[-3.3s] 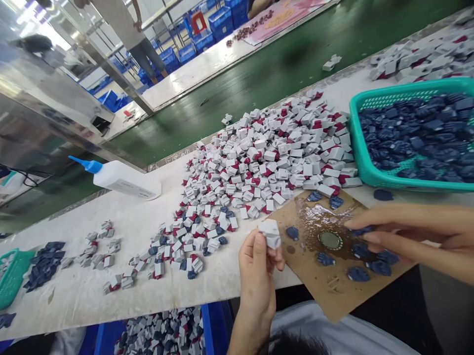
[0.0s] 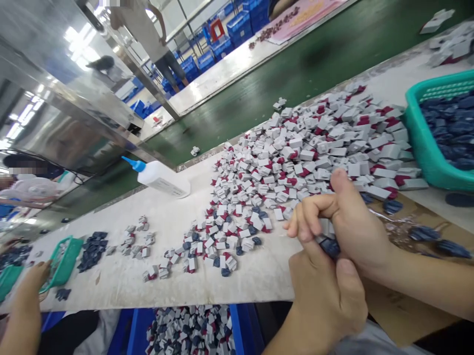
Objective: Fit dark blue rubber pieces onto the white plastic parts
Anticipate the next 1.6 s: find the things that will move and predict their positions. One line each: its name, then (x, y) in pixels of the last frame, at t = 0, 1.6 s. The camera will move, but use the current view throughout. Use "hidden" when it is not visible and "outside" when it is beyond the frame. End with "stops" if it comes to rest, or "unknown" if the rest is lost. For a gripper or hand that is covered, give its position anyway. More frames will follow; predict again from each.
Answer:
white plastic part: (326, 230) (192, 231)
dark blue rubber piece: (330, 247) (188, 242)

